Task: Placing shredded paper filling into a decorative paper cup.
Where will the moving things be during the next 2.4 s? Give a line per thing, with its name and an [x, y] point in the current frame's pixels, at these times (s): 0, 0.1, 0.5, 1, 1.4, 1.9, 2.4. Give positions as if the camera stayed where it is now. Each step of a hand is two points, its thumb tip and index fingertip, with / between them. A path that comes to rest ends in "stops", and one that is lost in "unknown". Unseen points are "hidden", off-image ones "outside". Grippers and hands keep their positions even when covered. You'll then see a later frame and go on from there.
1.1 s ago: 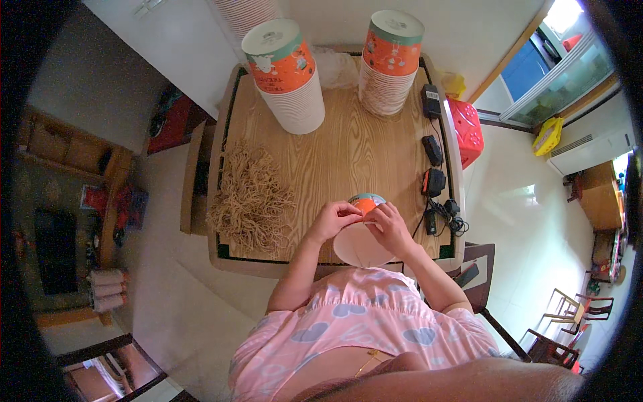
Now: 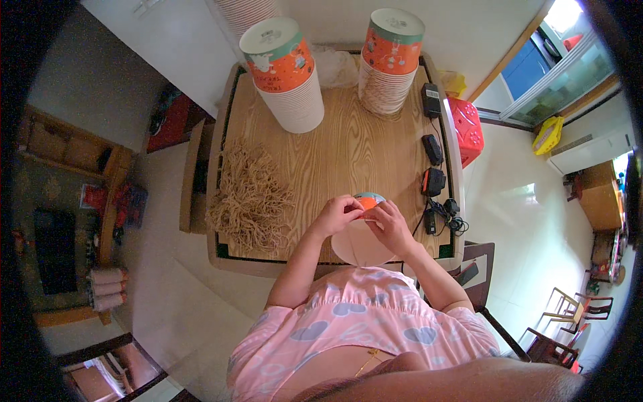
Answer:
orange and green paper cup with twine handle: [363, 233] [363, 233] [363, 234] [358, 226] [366, 229] [364, 205] [369, 207]
left hand: [361, 212]/[360, 211] [361, 212]/[361, 210] [358, 205]/[358, 203] [364, 200]/[365, 187] [309, 200]/[309, 196] [325, 200]/[313, 189] [359, 207]/[357, 196]
right hand: [370, 221]/[370, 216] [371, 221]/[370, 215] [370, 221]/[369, 213] [362, 210]/[363, 189] [360, 209]/[359, 200] [360, 199]/[358, 193] [360, 218]/[364, 216]

